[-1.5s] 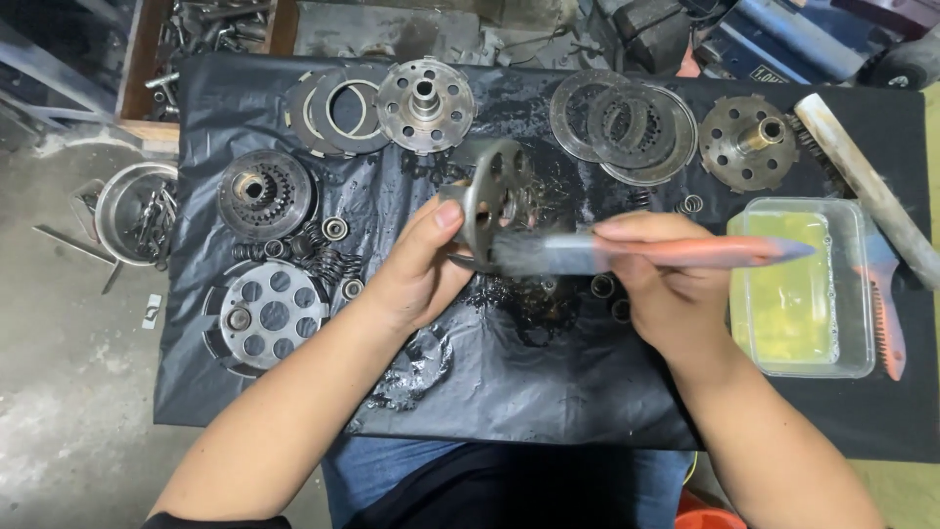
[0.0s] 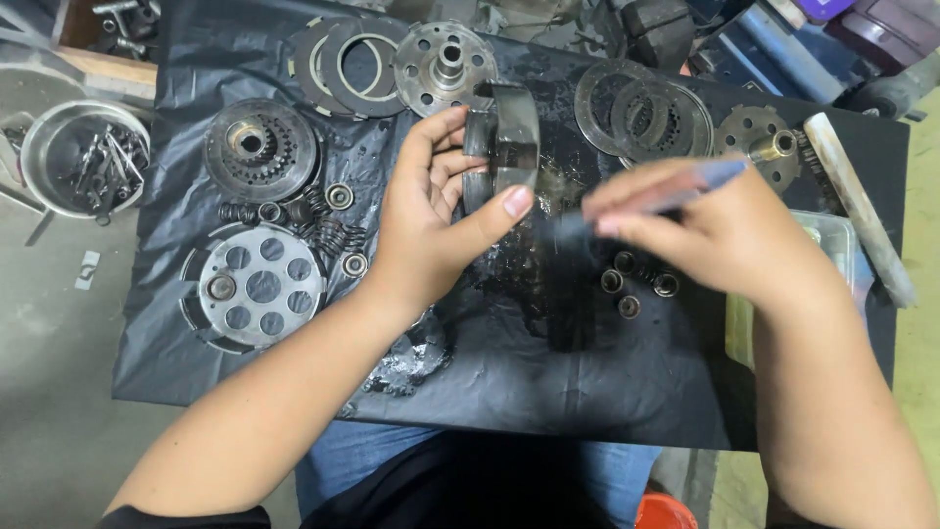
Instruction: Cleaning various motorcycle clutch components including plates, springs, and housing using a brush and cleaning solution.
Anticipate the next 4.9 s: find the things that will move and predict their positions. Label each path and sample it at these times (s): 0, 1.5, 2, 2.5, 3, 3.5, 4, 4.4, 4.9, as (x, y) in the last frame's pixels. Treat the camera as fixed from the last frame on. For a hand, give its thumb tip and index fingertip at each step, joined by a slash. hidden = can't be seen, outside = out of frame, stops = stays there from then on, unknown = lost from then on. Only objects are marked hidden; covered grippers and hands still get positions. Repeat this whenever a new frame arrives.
round metal clutch housing with holes: (499, 150) (516, 161) (527, 171) (527, 168) (528, 175) (531, 184) (539, 203) (563, 229) (573, 238)
orange-handled paintbrush: (646, 201) (615, 189) (684, 166) (665, 187) (711, 171) (706, 190) (783, 198) (788, 202) (771, 222)
left hand: (519, 200)/(466, 115) (535, 212)/(477, 113) (548, 226)/(492, 120) (545, 222)/(491, 119) (547, 224)/(493, 125) (556, 236)/(502, 128) (569, 263)/(524, 132) (573, 294)/(569, 165) (567, 298)/(595, 181)
right hand: (601, 231)/(586, 213) (584, 212)/(572, 211) (650, 194)/(636, 183) (627, 208)/(622, 203) (659, 173)/(656, 166) (659, 191)/(653, 192) (756, 184)/(733, 174) (766, 186)/(744, 171) (734, 192)/(716, 185)

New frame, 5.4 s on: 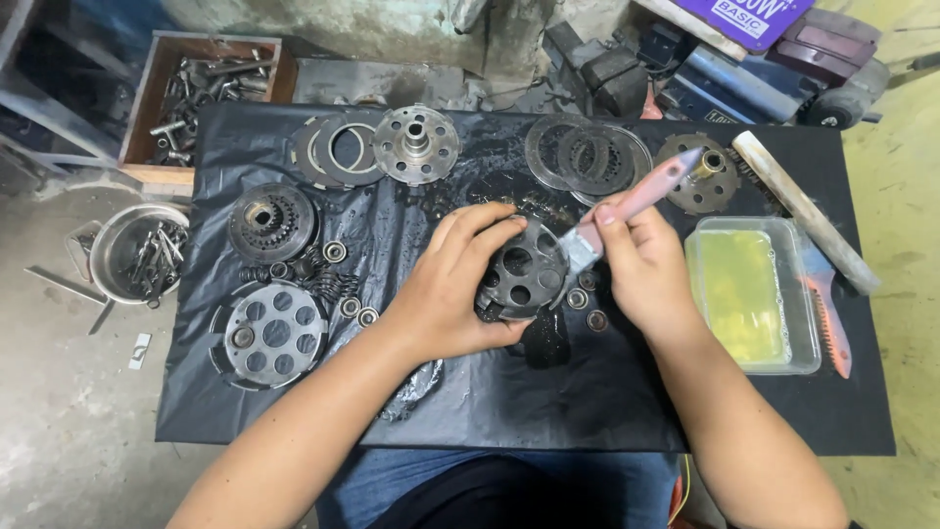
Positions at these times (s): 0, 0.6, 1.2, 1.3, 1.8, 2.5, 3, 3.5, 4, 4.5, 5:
round metal clutch housing with holes: (515, 264) (515, 266) (512, 256) (510, 257) (509, 253) (504, 254) (520, 258) (515, 259) (505, 259) (502, 256) (498, 250)
orange-handled paintbrush: (620, 213) (643, 200) (635, 204) (662, 200) (664, 260) (562, 323) (534, 352) (541, 347) (538, 337) (553, 324) (555, 298)
left hand: (522, 312)/(523, 223) (520, 312)/(526, 228) (515, 303)/(516, 218) (515, 303)/(517, 218) (507, 301)/(520, 212) (506, 302)/(516, 210) (517, 292)/(522, 222) (525, 300)/(518, 222) (512, 295)/(525, 223) (507, 288)/(521, 224) (508, 284)/(529, 233)
right hand: (606, 207)/(588, 217) (636, 192)/(617, 200) (620, 200)/(606, 208) (651, 197)/(631, 199) (632, 264)/(623, 252) (529, 301)/(536, 282) (495, 334)/(498, 318) (502, 331)/(501, 312) (512, 322)/(506, 310) (517, 309)/(515, 293) (524, 298)/(519, 283)

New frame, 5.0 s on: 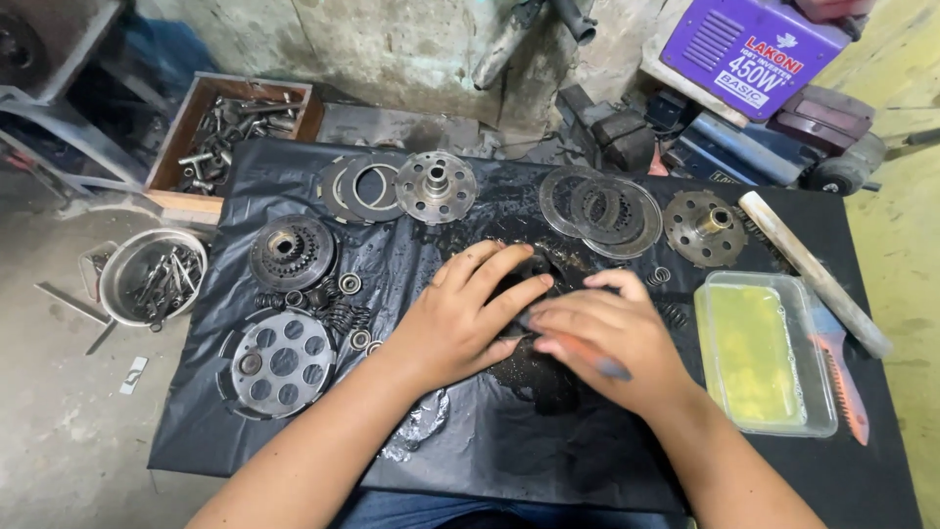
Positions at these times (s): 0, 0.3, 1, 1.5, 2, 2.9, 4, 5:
orange-handled paintbrush: (570, 344) (562, 358) (589, 348) (588, 358) (590, 360) (564, 365) (572, 354) (608, 349)
right hand: (539, 342)/(534, 327) (525, 358)/(520, 345) (551, 329)/(547, 305) (545, 336)/(541, 319) (547, 342)/(545, 322) (533, 357)/(529, 339) (537, 342)/(539, 323) (569, 331)/(567, 312)

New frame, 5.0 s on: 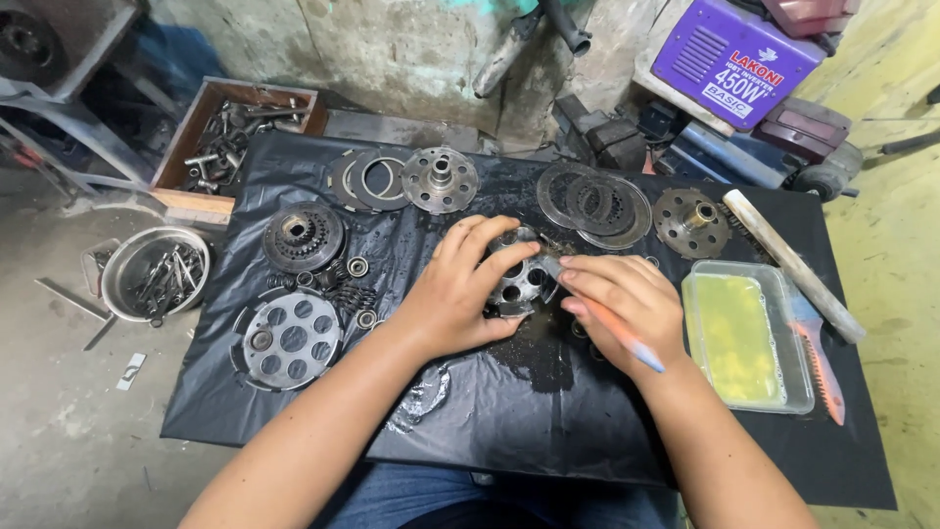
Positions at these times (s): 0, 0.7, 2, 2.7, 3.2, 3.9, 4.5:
round metal clutch housing with holes: (514, 273) (513, 272) (533, 271) (543, 264) (546, 257) (549, 256) (537, 259)
orange-handled paintbrush: (599, 314) (582, 305) (609, 267) (622, 266) (627, 262) (629, 262) (618, 261)
left hand: (514, 313)/(532, 247) (515, 308)/(531, 242) (546, 330)/(525, 225) (503, 256)/(507, 228) (484, 238)/(493, 225) (496, 256)/(503, 215) (494, 259)/(496, 235)
right hand: (565, 298)/(562, 281) (553, 305)/(551, 293) (576, 257)/(571, 226) (581, 260)/(579, 229) (591, 252)/(588, 220) (592, 250)/(590, 218) (583, 256)/(584, 223)

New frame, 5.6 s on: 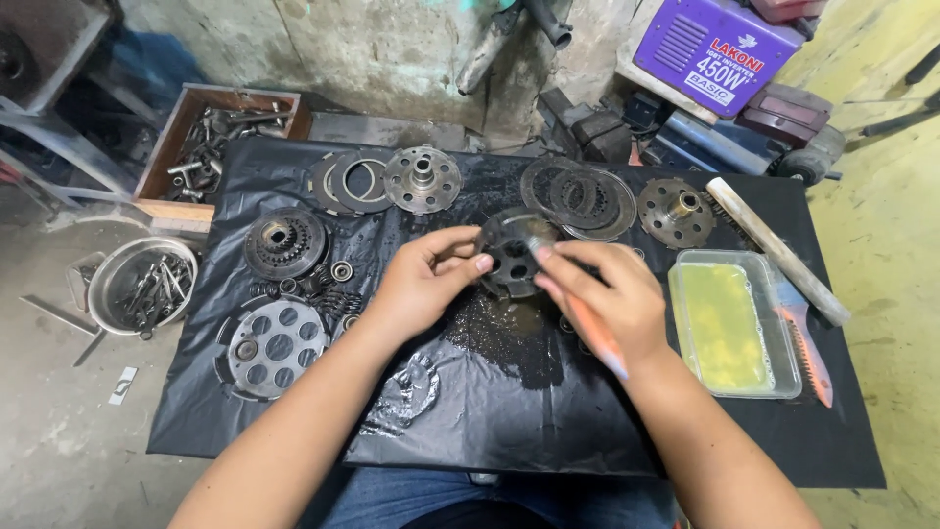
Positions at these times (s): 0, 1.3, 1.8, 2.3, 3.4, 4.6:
orange-handled paintbrush: (576, 304) (565, 300) (567, 293) (598, 276) (581, 291) (562, 292)
left hand: (485, 261)/(480, 231) (481, 258)/(474, 220) (482, 256)/(475, 219) (502, 271)/(499, 235) (504, 270)/(500, 242) (489, 259)/(484, 229)
right hand: (545, 279)/(540, 261) (535, 288)/(526, 274) (536, 284)/(525, 271) (557, 265)/(563, 242) (541, 280)/(548, 254) (545, 278)/(544, 258)

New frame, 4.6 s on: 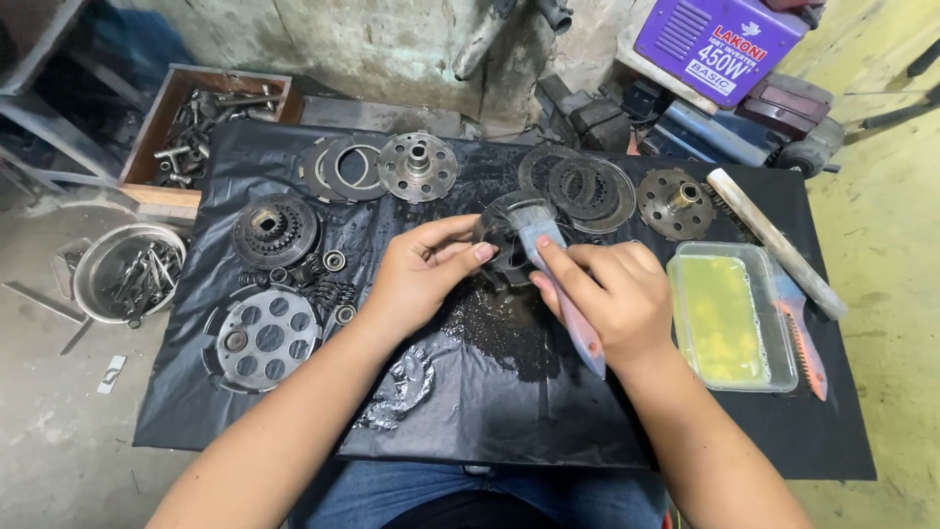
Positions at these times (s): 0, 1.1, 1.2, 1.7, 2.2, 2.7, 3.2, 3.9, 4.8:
orange-handled paintbrush: (561, 285) (572, 295) (580, 288) (549, 307) (566, 290) (564, 297) (557, 299) (582, 280) (566, 281)
right hand: (544, 271)/(543, 250) (548, 276)/(551, 252) (557, 278)/(565, 247) (522, 294)/(519, 265) (548, 283)/(542, 251) (539, 288)/(533, 262) (530, 290)/(518, 267) (566, 257)/(552, 234) (550, 274)/(552, 232)

